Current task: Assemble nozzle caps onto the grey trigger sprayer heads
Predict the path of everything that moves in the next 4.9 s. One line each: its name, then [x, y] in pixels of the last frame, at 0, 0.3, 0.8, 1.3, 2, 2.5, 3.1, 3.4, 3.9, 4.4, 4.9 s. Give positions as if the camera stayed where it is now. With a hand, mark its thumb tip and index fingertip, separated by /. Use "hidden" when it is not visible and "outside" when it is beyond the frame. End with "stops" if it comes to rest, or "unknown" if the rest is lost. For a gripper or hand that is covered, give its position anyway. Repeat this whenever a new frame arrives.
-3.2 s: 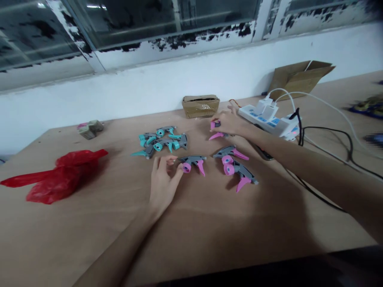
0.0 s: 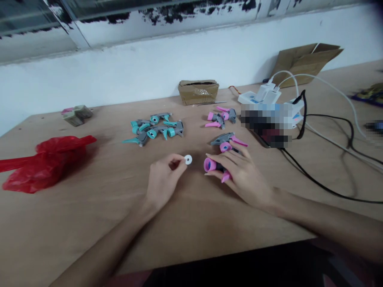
pink and grey trigger sprayer head: [218, 168] [220, 167] [216, 174] [217, 174] [214, 180] [213, 181] [213, 178] [215, 175] [214, 173] [216, 177] [215, 171]
small white round gasket: [189, 159] [202, 163] [206, 171] [207, 172] hidden hidden hidden hidden hidden hidden hidden
left hand: [188, 164]/[189, 166] [198, 163]/[200, 169] [201, 174]/[199, 175] [201, 175]/[205, 170] [199, 180]/[199, 179] [199, 185]/[199, 184] [200, 180]/[201, 181] [202, 176]/[202, 178] [201, 181]/[209, 179] [198, 177]/[201, 176] [199, 176]/[204, 170]
right hand: [210, 174]/[207, 161] [211, 176]/[208, 159] [210, 179]/[205, 166] [210, 182]/[204, 166] [207, 184]/[202, 173] [207, 186]/[201, 176] [205, 185]/[202, 175] [207, 181]/[202, 170] [209, 179]/[204, 167] [207, 186]/[203, 172] [208, 178]/[202, 164]

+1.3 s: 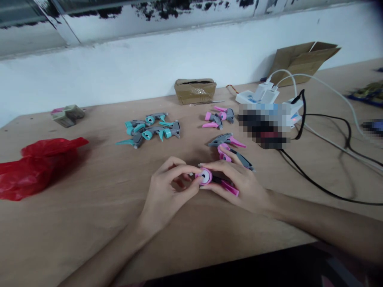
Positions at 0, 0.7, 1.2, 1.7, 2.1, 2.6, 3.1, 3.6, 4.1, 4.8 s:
pink and grey trigger sprayer head: [215, 179] [212, 184] [211, 186] [212, 183] [214, 179] [212, 178] [214, 182] [212, 176] [215, 110] [216, 107]
left hand: [199, 180]/[203, 174] [197, 185]/[197, 183] [196, 189]/[196, 188] [197, 185]/[199, 185] [200, 180]/[200, 182] [198, 186]/[206, 183] [196, 182]/[199, 181] [196, 181]/[202, 175] [193, 174]/[192, 163] [197, 177]/[198, 173]
right hand: [208, 187]/[201, 170] [204, 189]/[199, 177] [204, 190]/[198, 180] [202, 190]/[200, 179] [205, 186]/[200, 174] [206, 184]/[201, 171] [205, 191]/[201, 176] [205, 183]/[199, 168] [207, 113]/[213, 107] [225, 145]/[207, 149]

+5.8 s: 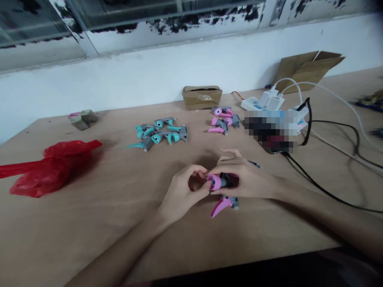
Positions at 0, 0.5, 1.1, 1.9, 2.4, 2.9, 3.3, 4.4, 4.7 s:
pink and grey trigger sprayer head: [223, 191] [227, 204] [226, 198] [222, 188] [221, 180] [218, 191] [218, 191] [221, 190] [222, 189]
small white round gasket: hidden hidden hidden hidden [210, 172] [216, 181] [216, 182] hidden hidden
left hand: [211, 185]/[210, 177] [215, 203]/[215, 189] [216, 198]/[216, 183] [208, 188]/[210, 190] [204, 172]/[205, 179] [212, 183]/[206, 186] [212, 187]/[213, 181] [210, 186]/[213, 183] [211, 187]/[215, 184]
right hand: [216, 195]/[210, 183] [218, 209]/[205, 195] [217, 199]/[205, 186] [216, 187]/[209, 176] [217, 183]/[215, 167] [216, 192]/[212, 176] [215, 194]/[211, 178] [217, 187]/[211, 179] [215, 188]/[211, 177]

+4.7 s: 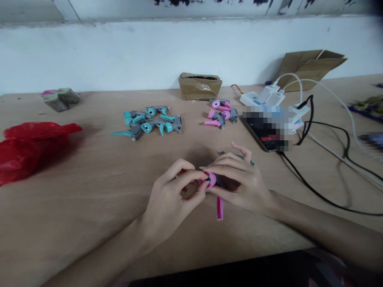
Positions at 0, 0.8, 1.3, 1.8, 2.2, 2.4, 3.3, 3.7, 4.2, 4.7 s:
pink and grey trigger sprayer head: [215, 188] [210, 180] [209, 180] [220, 108] [231, 124] [234, 127] stops
pink and grey trigger sprayer head: [236, 166] [236, 166] [236, 166] [236, 166] [236, 166] [236, 166] [236, 166] [236, 168] [221, 185] [217, 200]
left hand: [203, 184]/[207, 181] [197, 184]/[204, 182] [197, 184]/[201, 179] [188, 171]/[188, 172] [190, 170]/[191, 171] [193, 172]/[195, 173] [195, 174]/[196, 176] [198, 178]/[199, 179] [208, 182]/[208, 178] [206, 195]/[202, 190]
right hand: [207, 185]/[203, 173] [204, 185]/[199, 168] [204, 184]/[200, 167] [218, 114]/[219, 110] [224, 134]/[219, 121] [236, 171]/[223, 158] [229, 153]/[219, 135] [227, 181]/[217, 164] [209, 190]/[202, 172] [206, 207]/[194, 189]

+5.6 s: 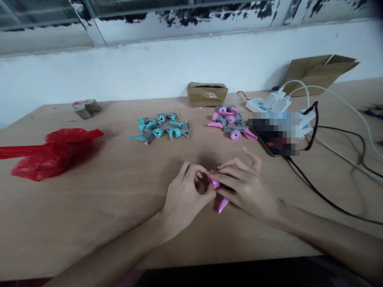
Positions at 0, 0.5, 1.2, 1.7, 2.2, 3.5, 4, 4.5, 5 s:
pink and grey trigger sprayer head: [220, 190] [223, 182] [222, 184] [224, 184] [223, 190] [220, 190] [222, 186] [225, 180] [224, 188]
small white round gasket: hidden [204, 172] [214, 179] [215, 179] hidden hidden hidden hidden hidden
left hand: [208, 186]/[207, 178] [197, 176]/[198, 180] [209, 179]/[203, 185] [209, 184]/[211, 180] [209, 189]/[207, 186] [206, 191]/[205, 192] [207, 185]/[212, 185] [203, 198]/[222, 188] [207, 197]/[221, 185]
right hand: [215, 186]/[205, 177] [214, 182]/[212, 169] [213, 191]/[210, 173] [214, 190]/[211, 174] [212, 192]/[208, 179] [210, 193]/[203, 179] [214, 192]/[211, 176] [216, 187]/[214, 171] [215, 196]/[211, 176]

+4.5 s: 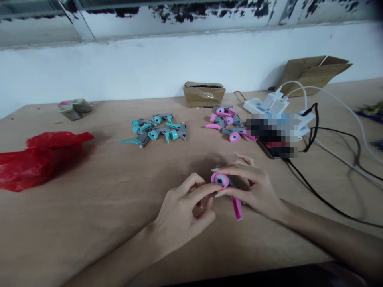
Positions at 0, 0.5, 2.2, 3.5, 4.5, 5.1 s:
pink and grey trigger sprayer head: [224, 111] [224, 111] hidden [214, 109] hidden hidden
pink and grey trigger sprayer head: [237, 133] [237, 133] [237, 133] [225, 133] [230, 128] [230, 128]
pink and grey trigger sprayer head: [227, 188] [226, 197] [221, 151] [207, 133] hidden hidden
teal and grey trigger sprayer head: [139, 139] [139, 139] [139, 139] [139, 139] [139, 140] [135, 163]
left hand: [204, 206]/[223, 195] [208, 205]/[222, 192] [224, 189]/[225, 162] [213, 140]/[208, 129] [144, 139]/[133, 126] [142, 168]/[129, 163]
right hand: [217, 194]/[215, 177] [216, 204]/[212, 182] unknown

